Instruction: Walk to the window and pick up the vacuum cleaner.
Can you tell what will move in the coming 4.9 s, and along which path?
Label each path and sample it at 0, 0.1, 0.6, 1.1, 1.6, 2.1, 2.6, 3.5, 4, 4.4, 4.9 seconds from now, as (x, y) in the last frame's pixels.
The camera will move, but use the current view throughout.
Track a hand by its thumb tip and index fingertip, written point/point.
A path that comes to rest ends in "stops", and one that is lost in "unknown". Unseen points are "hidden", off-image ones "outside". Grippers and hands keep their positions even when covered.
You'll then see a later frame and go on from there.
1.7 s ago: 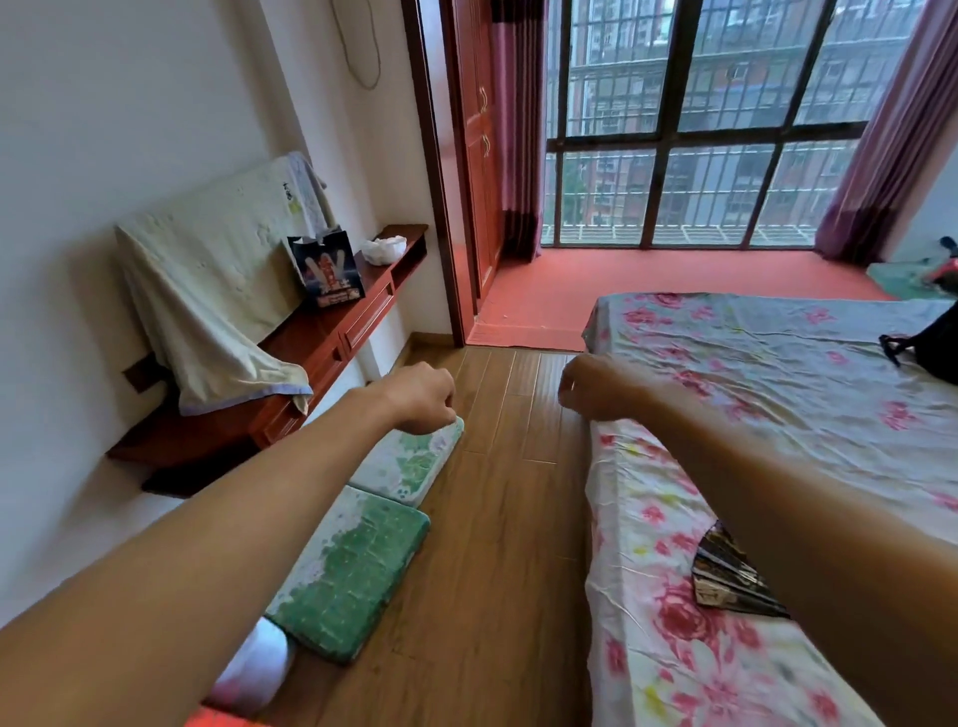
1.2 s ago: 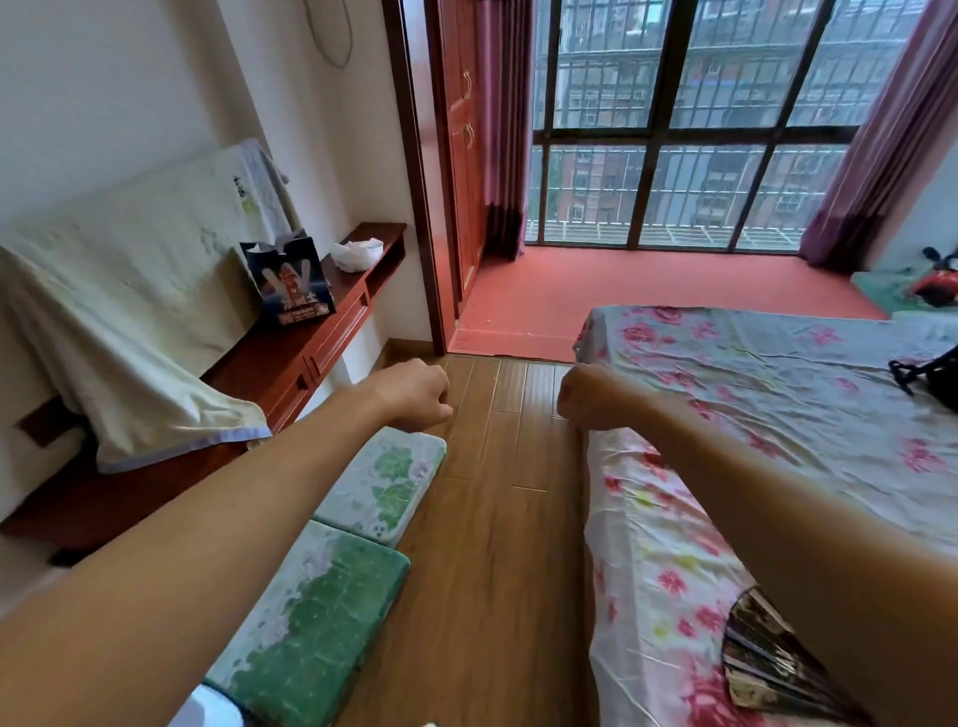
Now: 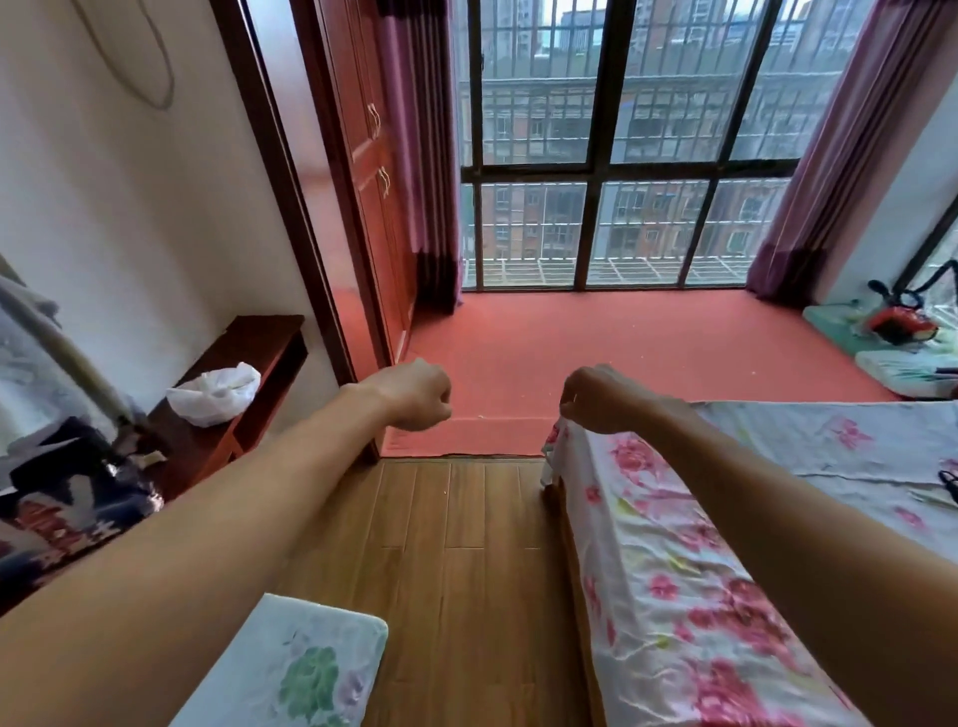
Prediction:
left hand: (448, 406)/(441, 410) (450, 382)/(444, 386) (422, 296)/(419, 304) (464, 243)/(459, 251) (498, 208)/(493, 215) (523, 187)/(517, 192) (580, 181)/(575, 185) (701, 171)/(696, 177) (760, 171)/(755, 175) (818, 158)/(810, 162) (875, 165)/(867, 169)
right hand: (568, 406)/(571, 413) (555, 383)/(558, 391) (515, 299)/(521, 307) (527, 251)/(534, 258) (545, 216)/(550, 222) (566, 197)/(570, 203) (620, 190)/(622, 197) (737, 182)/(738, 190) (799, 177)/(800, 185) (857, 169)/(856, 174) (914, 173)/(913, 177)

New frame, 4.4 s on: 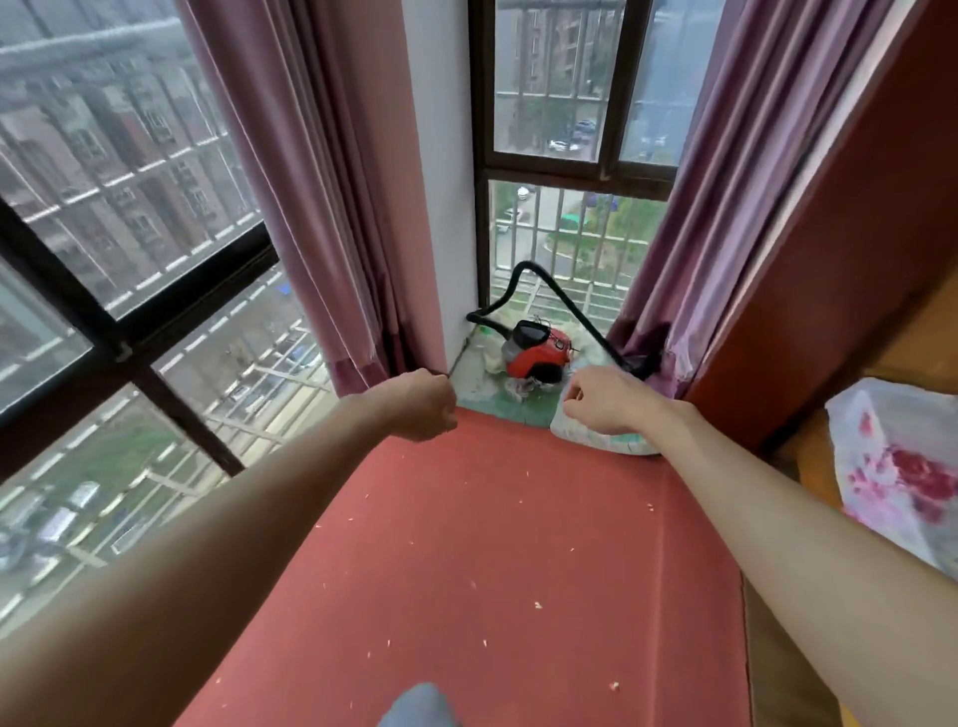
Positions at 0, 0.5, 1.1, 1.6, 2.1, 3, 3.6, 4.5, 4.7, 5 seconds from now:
black power cord with plug: hidden (537, 324) (537, 324) (537, 324) (537, 324) (537, 324) (534, 333) (540, 321) (542, 314) (541, 300)
left hand: (447, 413)/(431, 426) (489, 281)/(476, 292) (512, 221)/(502, 229) (515, 196)/(510, 203) (514, 221)/(509, 222) (519, 318)/(518, 322) (526, 328)/(522, 326) (536, 320)/(537, 318) (537, 312)/(539, 308) (541, 298)/(540, 296)
right hand: (582, 406)/(591, 420) (579, 282)/(587, 293) (572, 223)/(577, 234) (564, 199)/(565, 209) (551, 225)/(551, 233) (547, 325)/(546, 320) (538, 339)/(538, 323) (541, 323)/(542, 324) (547, 313)/(549, 313) (545, 304)/(549, 303)

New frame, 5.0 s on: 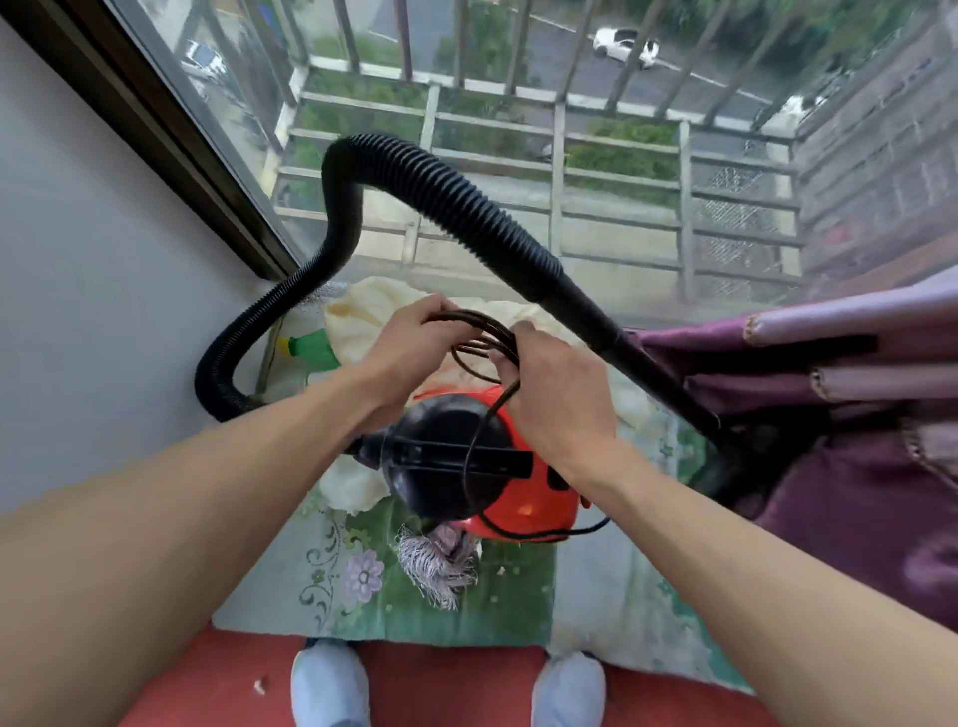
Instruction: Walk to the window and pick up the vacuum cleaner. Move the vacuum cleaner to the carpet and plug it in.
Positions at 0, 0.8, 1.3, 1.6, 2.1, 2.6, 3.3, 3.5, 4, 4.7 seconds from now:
red and black vacuum cleaner with hose: (472, 462) (472, 462) (472, 462) (472, 462) (465, 479) (475, 456) (496, 462) (496, 470) (477, 608) hidden
black power cord with plug: (479, 339) (630, 402) (747, 476) (614, 467) (338, 484) (395, 546) (434, 489) (434, 502) (353, 672) hidden
left hand: (475, 331)/(471, 326) (557, 397)/(577, 370) (852, 660)/(759, 509) (688, 585)/(680, 554) (383, 510)/(371, 524) (431, 533)/(445, 515) (480, 438)/(472, 443) (479, 456)/(477, 461) (484, 671)/(452, 660) unknown
right hand: (497, 356)/(516, 351) (613, 414)/(639, 399) (669, 432)/(694, 449) (546, 419)/(575, 429) (497, 522)/(500, 461) (481, 503)/(487, 431) (624, 378)/(655, 311) (593, 384)/(603, 350) (660, 509)/(678, 456) unknown

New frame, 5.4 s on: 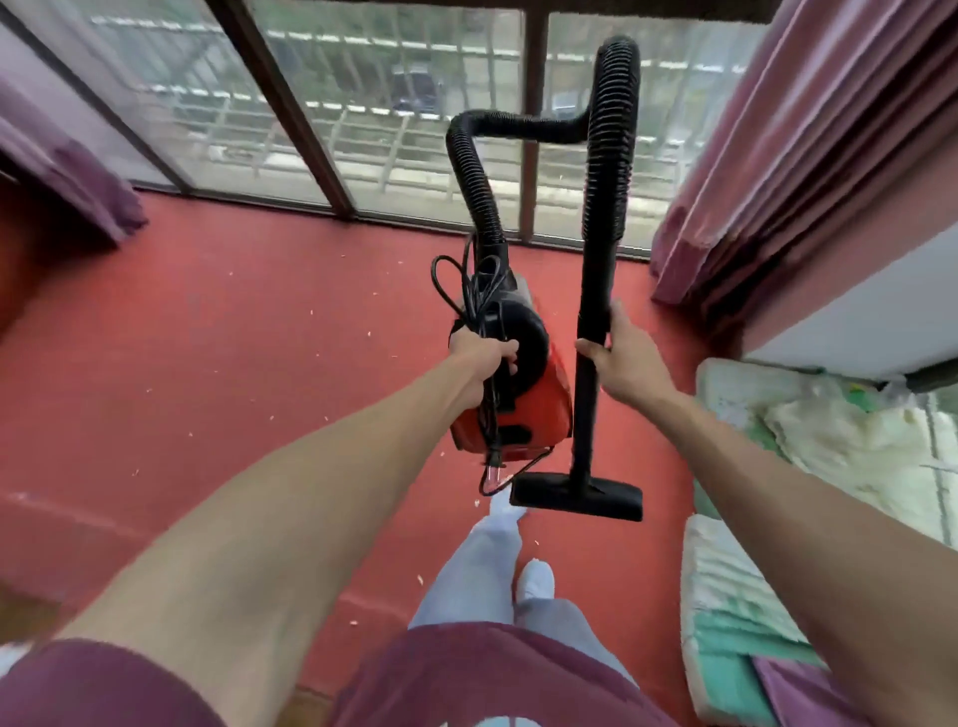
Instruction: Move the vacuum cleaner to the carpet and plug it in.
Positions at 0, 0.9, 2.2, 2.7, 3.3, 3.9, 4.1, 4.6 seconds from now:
red and black vacuum cleaner with hose: (512, 382) (12, 629) outside outside outside outside outside outside
black power cord with plug: (479, 322) outside outside outside outside outside outside outside
left hand: (513, 352)/(505, 346) outside outside outside outside outside outside outside
right hand: (582, 345)/(591, 317) (13, 520)/(13, 487) outside outside outside outside outside outside

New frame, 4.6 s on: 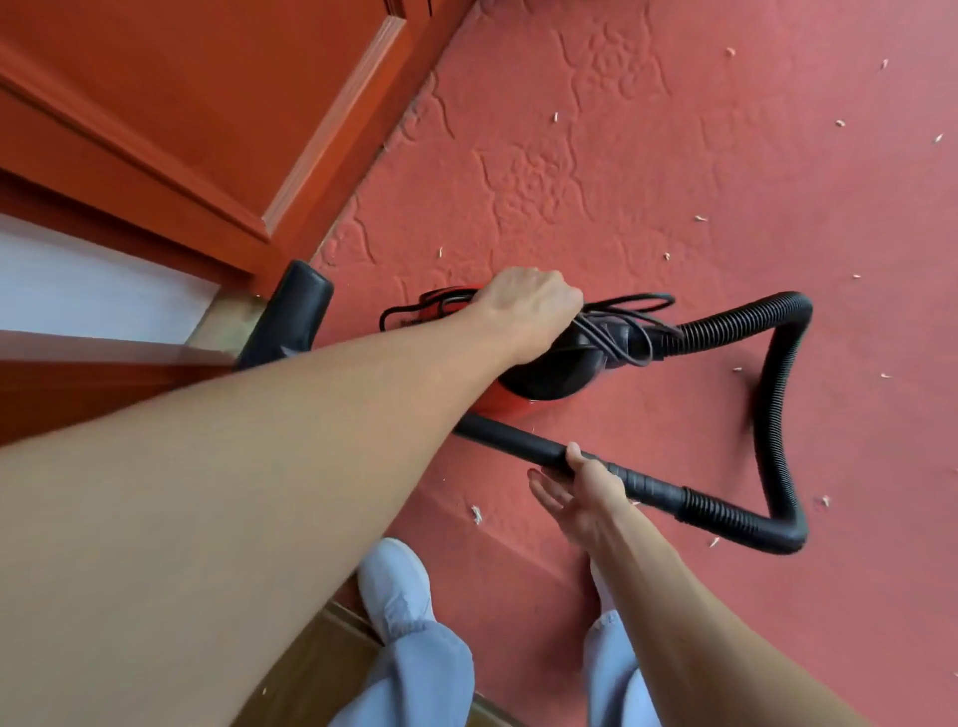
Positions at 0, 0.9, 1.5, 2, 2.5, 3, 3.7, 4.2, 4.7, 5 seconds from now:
red and black vacuum cleaner with hose: (524, 357) (504, 359) stops
black power cord with plug: (606, 328) (424, 221) (499, 409) hidden hidden hidden hidden hidden hidden hidden
left hand: (538, 296)/(560, 296) (474, 331)/(410, 253) unknown
right hand: (560, 449)/(554, 459) (401, 419)/(329, 431) unknown

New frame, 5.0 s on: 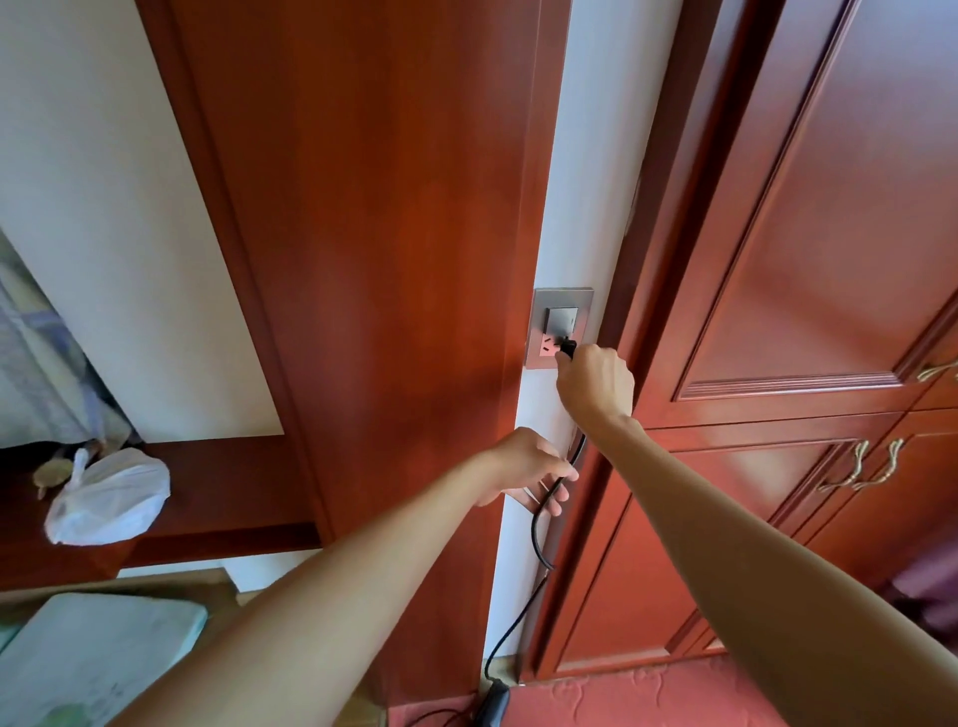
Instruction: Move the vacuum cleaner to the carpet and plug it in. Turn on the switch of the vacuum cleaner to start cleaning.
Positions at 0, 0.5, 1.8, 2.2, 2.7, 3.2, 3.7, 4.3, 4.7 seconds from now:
black power cord with plug: (545, 501) (556, 502) (515, 517) (528, 503) (516, 678) stops
left hand: (568, 475)/(571, 483) (577, 457)/(581, 474) (553, 447)/(556, 466) (556, 475)/(564, 478) (531, 616)/(543, 614) outside outside outside outside
right hand: (573, 357)/(577, 376) (581, 355)/(580, 364) (577, 368)/(565, 369) (567, 356)/(558, 366) (648, 614)/(644, 623) outside outside outside outside

